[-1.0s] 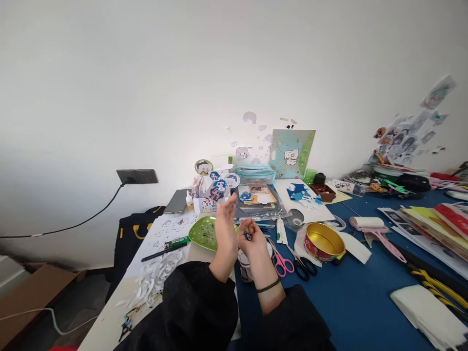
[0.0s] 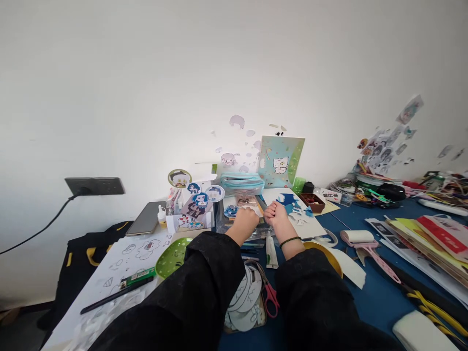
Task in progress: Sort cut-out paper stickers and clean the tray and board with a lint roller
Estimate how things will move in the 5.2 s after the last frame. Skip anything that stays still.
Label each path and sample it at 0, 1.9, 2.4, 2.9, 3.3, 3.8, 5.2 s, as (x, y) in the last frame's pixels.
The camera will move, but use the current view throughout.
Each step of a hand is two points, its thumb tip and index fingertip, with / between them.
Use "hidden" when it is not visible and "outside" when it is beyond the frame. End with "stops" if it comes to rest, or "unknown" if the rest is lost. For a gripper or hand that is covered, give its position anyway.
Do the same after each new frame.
right hand: (271, 196)/(266, 197) (263, 188)/(254, 192) (261, 185)/(254, 189) (258, 193)/(258, 194) (255, 202)/(255, 202) (253, 198)/(253, 198) (250, 210)/(243, 209)

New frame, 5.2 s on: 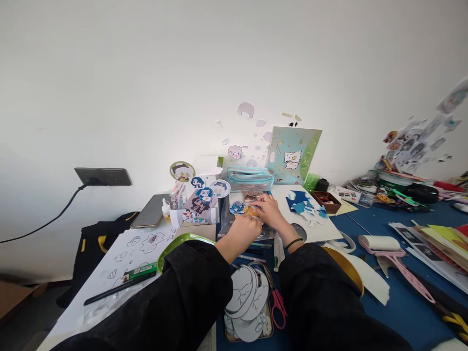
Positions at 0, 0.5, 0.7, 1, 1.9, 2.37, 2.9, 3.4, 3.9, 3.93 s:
white flower-shaped paper cutout: hidden hidden hidden hidden (229, 254) (225, 266) (225, 266) (220, 234) (203, 235) (203, 235)
left hand: (252, 225)/(253, 228) (251, 229)/(253, 231) (250, 229)/(251, 232) (243, 230)/(246, 232) (211, 284)/(214, 278) (168, 304)/(180, 282) (190, 330)/(186, 291) (163, 265)/(175, 248) (175, 244)/(180, 243) (176, 244)/(180, 244)
right hand: (257, 207)/(249, 206) (257, 208)/(251, 208) (259, 208)/(253, 208) (261, 198)/(259, 202) (229, 282)/(229, 288) (233, 330)/outside (216, 319)/(227, 281) (207, 248)/(215, 225) (190, 236)/(191, 219) (191, 234)/(192, 219)

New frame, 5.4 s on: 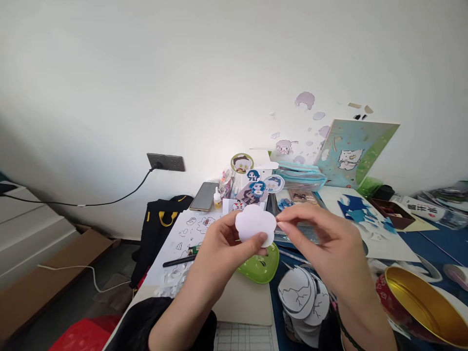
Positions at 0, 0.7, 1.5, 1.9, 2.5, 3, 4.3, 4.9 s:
white flower-shaped paper cutout: (255, 225) (247, 225) (248, 225) (248, 225) (250, 229) (251, 228) (189, 218) (216, 239)
left hand: (272, 235)/(265, 226) (262, 233)/(250, 217) (261, 233)/(251, 216) (260, 232)/(251, 217) (258, 234)/(259, 229) (258, 233)/(258, 230) (200, 210)/(198, 207) (229, 226)/(226, 226)
right hand: (282, 225)/(279, 221) (275, 234)/(266, 231) (276, 230)/(263, 230) (275, 229)/(262, 229) (274, 230)/(265, 231) (276, 230)/(266, 232) (204, 280)/(192, 283) (245, 228)/(235, 236)

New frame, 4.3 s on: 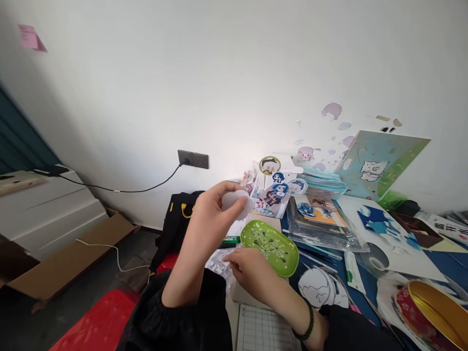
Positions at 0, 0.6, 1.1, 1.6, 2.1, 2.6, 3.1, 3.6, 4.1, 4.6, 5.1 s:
white flower-shaped paper cutout: (238, 204) (265, 222) (276, 229) (286, 216) (302, 208) (308, 216) (328, 224) (330, 231) (332, 231) (325, 233) (323, 226)
left hand: (247, 198)/(244, 196) (277, 212)/(272, 213) (287, 217)/(281, 214) (288, 216)/(280, 207) (294, 211)/(291, 222) (298, 218)/(294, 227) (314, 238)/(325, 233) (316, 244)/(326, 243) (301, 239)/(303, 231) (304, 246)/(318, 245) (280, 213)/(285, 202)
right hand: (233, 263)/(222, 265) (286, 216)/(276, 223) (297, 215)/(286, 224) (296, 221)/(297, 226) (301, 227)/(296, 225) (310, 221)/(301, 211) (324, 227)/(314, 232) (327, 232)/(318, 246) (329, 233)/(317, 240) (319, 236)/(306, 233) (317, 228)/(304, 224)

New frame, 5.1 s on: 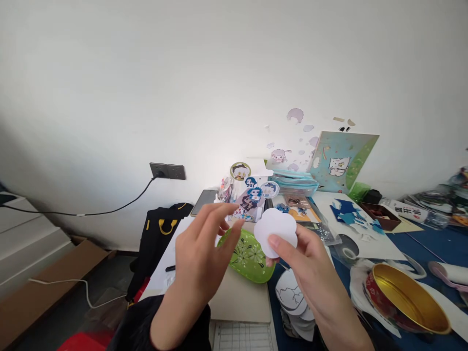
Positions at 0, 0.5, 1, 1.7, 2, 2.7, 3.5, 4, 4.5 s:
white flower-shaped paper cutout: (276, 232) (263, 227) (277, 164) hidden hidden hidden hidden hidden hidden
left hand: (236, 223)/(237, 213) (259, 235)/(250, 246) (248, 234)/(248, 230) (230, 224)/(233, 221) (227, 222)/(231, 219) (245, 224)/(239, 219) (238, 225)/(238, 220) (233, 224)/(235, 215) (230, 219)/(229, 210)
right hand: (268, 235)/(260, 231) (266, 229)/(266, 234) (280, 161)/(280, 165) (265, 162)/(268, 164) unknown

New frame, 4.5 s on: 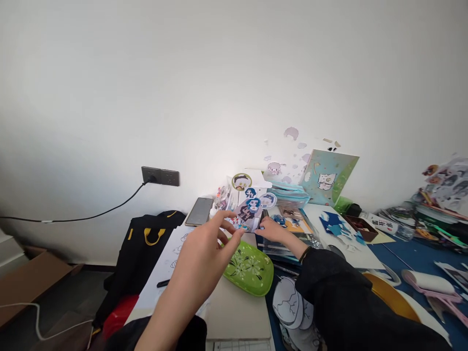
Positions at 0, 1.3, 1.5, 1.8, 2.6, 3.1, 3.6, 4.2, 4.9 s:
white flower-shaped paper cutout: hidden (271, 240) (277, 256) (282, 258) (288, 257) (272, 231) (262, 197) stops
left hand: (243, 229)/(238, 220) (265, 239)/(273, 238) (269, 247)/(283, 252) (268, 249)/(284, 246) (287, 248)/(286, 253) (264, 233)/(264, 226) (247, 224)/(247, 218) stops
right hand: (254, 232)/(259, 233) (294, 254)/(290, 239) (301, 252)/(292, 246) (308, 260)/(301, 262) (291, 251)/(291, 255) (271, 220)/(269, 222) (261, 190)/(261, 193) (260, 190)/(265, 197) (267, 194)/(269, 198)

